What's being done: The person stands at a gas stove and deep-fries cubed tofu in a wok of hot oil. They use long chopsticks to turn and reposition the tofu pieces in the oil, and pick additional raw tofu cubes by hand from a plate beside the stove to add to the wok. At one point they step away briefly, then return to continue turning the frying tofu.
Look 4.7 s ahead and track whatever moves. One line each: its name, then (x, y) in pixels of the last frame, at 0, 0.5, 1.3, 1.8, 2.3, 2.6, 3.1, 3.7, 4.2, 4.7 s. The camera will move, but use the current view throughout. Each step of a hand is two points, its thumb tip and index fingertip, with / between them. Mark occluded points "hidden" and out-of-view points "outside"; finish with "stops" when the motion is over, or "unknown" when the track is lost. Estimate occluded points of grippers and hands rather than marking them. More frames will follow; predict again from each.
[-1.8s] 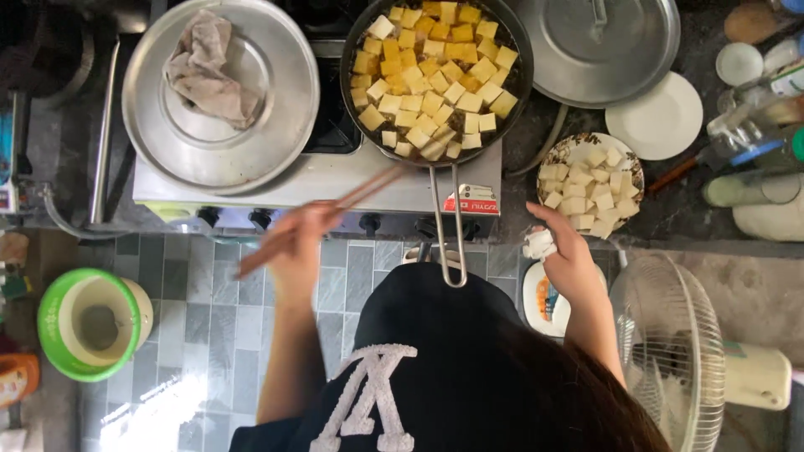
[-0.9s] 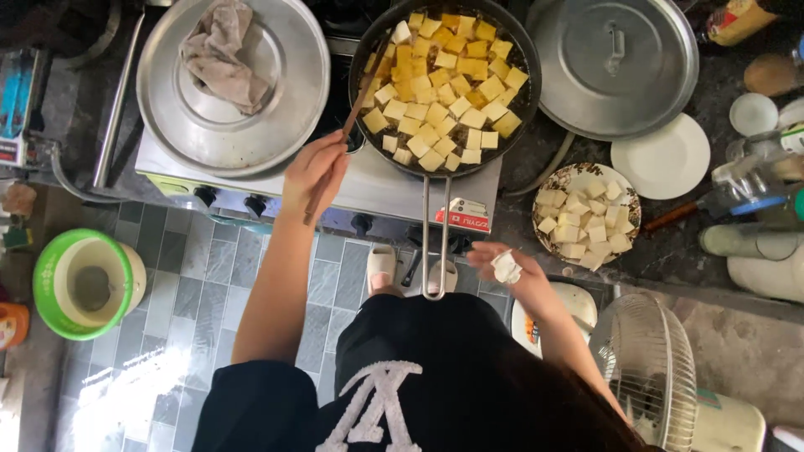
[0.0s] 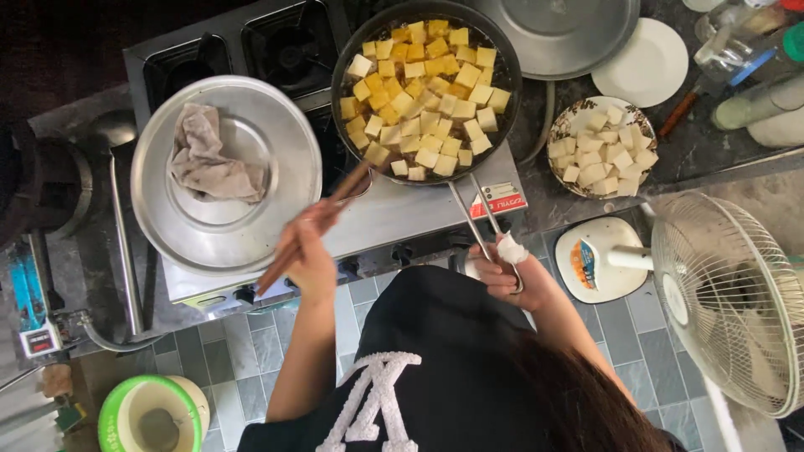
long wooden chopsticks: (342, 197) (322, 187) (267, 173) (258, 158) (370, 234) (416, 262) (328, 171) (268, 174) (261, 119) (230, 133)
left hand: (304, 220)/(317, 209) (321, 212)/(317, 202) (297, 149)/(292, 158) (262, 120)/(277, 144) (395, 232)/(374, 233) (449, 275)/(411, 269) (374, 171)/(350, 185) (313, 139)/(309, 149) (266, 81)/(270, 99) (191, 85)/(218, 108)

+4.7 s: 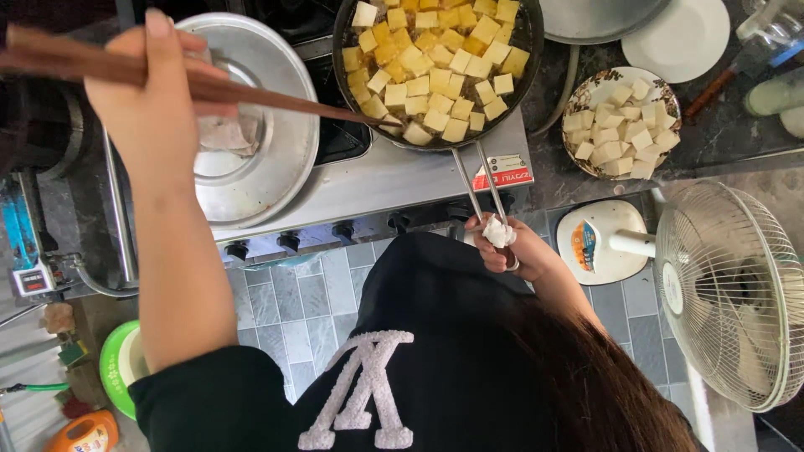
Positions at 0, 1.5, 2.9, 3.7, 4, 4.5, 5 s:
long wooden chopsticks: (207, 85) (325, 225) outside (144, 429) (189, 449) outside (130, 376)
crumpled white tissue: (499, 232) (500, 233) (316, 222) hidden hidden (375, 305) (522, 239)
left hand: (158, 24)/(193, 55) (362, 221)/(357, 213) outside (153, 414)/(158, 406) (197, 425)/(203, 418) (248, 435)/(251, 425) (100, 413)/(131, 386)
right hand: (486, 220)/(471, 228) (487, 222)/(470, 229) (311, 213)/(298, 199) (225, 230)/(213, 210) (229, 232)/(214, 210) (369, 283)/(358, 266) (515, 225)/(511, 212)

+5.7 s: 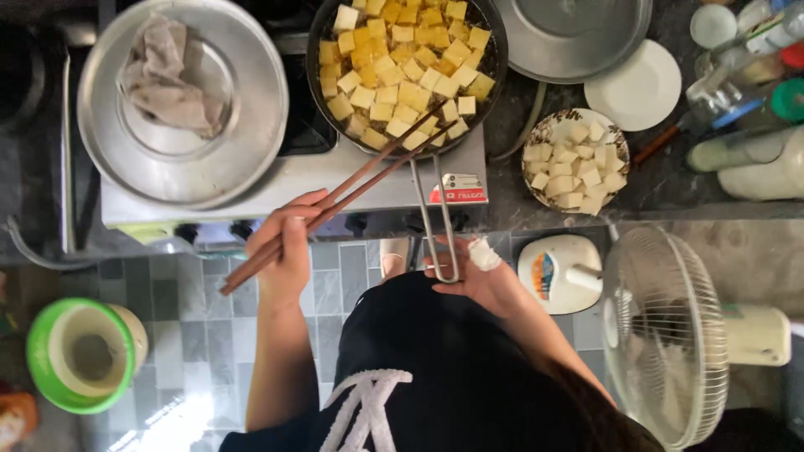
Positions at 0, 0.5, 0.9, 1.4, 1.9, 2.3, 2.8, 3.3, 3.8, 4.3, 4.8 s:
long wooden chopsticks: (333, 207) (275, 149) (279, 142) (286, 132) (242, 180) (232, 174) (267, 154) (313, 197) (249, 197) (284, 154) (330, 131)
crumpled white tissue: (484, 255) (454, 251) (456, 247) (453, 241) stops
left hand: (292, 217)/(312, 213) (250, 178)/(262, 177) (278, 152)/(280, 150) (272, 147)/(279, 147) (188, 173)/(218, 179) (206, 162)/(226, 169) (302, 150)/(304, 144) (329, 215)/(327, 200) (254, 184)/(262, 181) (259, 158)/(271, 152) (308, 133)/(321, 131)
right hand: (478, 239)/(438, 241) (447, 238)/(428, 239) (450, 234)/(432, 237) (448, 229)/(430, 231) (451, 221)/(433, 224) (450, 222)/(433, 224) stops

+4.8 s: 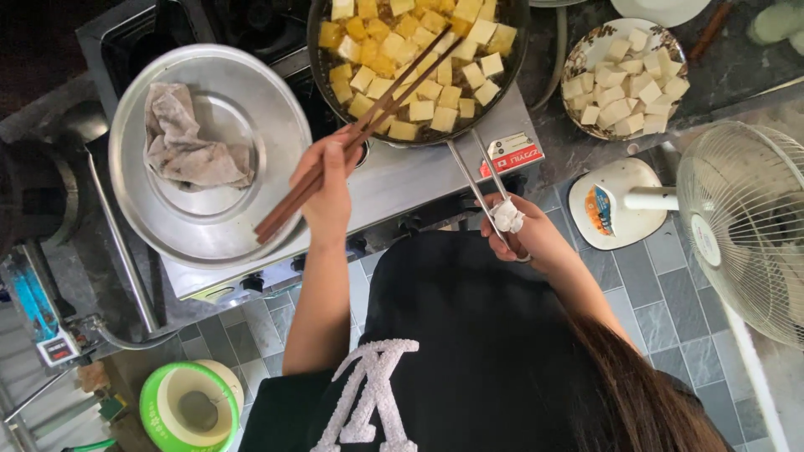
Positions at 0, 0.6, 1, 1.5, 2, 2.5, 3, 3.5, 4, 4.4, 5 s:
long wooden chopsticks: (356, 136) (364, 170) (396, 182) (383, 185) (413, 160) (379, 185) (422, 172) (356, 150) (361, 182) (376, 150) (278, 196)
left hand: (334, 145)/(346, 138) (357, 171)/(358, 167) (398, 173)/(396, 171) (386, 178)/(388, 172) (417, 162)/(415, 159) (372, 185)/(375, 182) (430, 193)/(426, 186) (369, 181)/(357, 168) (377, 213)/(364, 179) (367, 173)/(364, 152) (253, 196)/(270, 187)

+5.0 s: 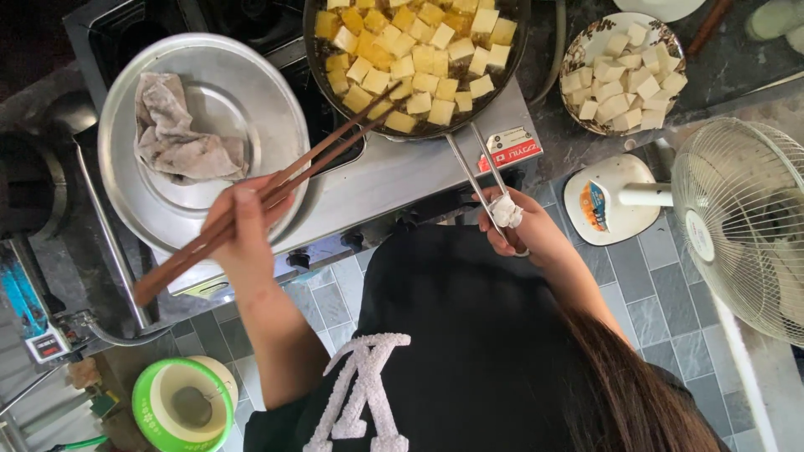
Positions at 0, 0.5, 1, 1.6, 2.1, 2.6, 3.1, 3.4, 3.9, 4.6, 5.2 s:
long wooden chopsticks: (270, 192) (243, 196) (275, 183) (305, 199) (317, 202) (286, 203) (298, 202) (280, 223) (290, 230) (325, 227) (284, 224)
left hand: (245, 193)/(261, 183) (247, 162)/(267, 165) (283, 153)/(298, 158) (291, 191)/(301, 187) (314, 191)/(322, 188) (272, 197)/(285, 191) (283, 195)/(296, 190) (257, 212)/(271, 210) (277, 214)/(284, 221) (310, 222)/(313, 220) (274, 221)/(275, 217)

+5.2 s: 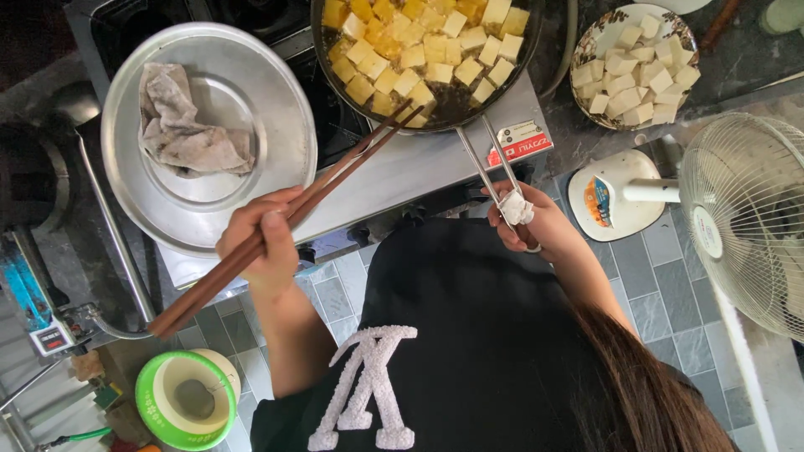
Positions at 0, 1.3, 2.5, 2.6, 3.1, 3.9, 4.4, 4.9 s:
long wooden chopsticks: (289, 216) (320, 149) (302, 152) (292, 155) (319, 155) (303, 181) (267, 176) (266, 165)
left hand: (278, 212)/(280, 208) (326, 159)/(324, 139) (280, 164)/(288, 150) (269, 164)/(279, 150) (324, 163)/(321, 154) (319, 192)/(314, 171) (273, 173)/(271, 160) (267, 169)/(263, 155)

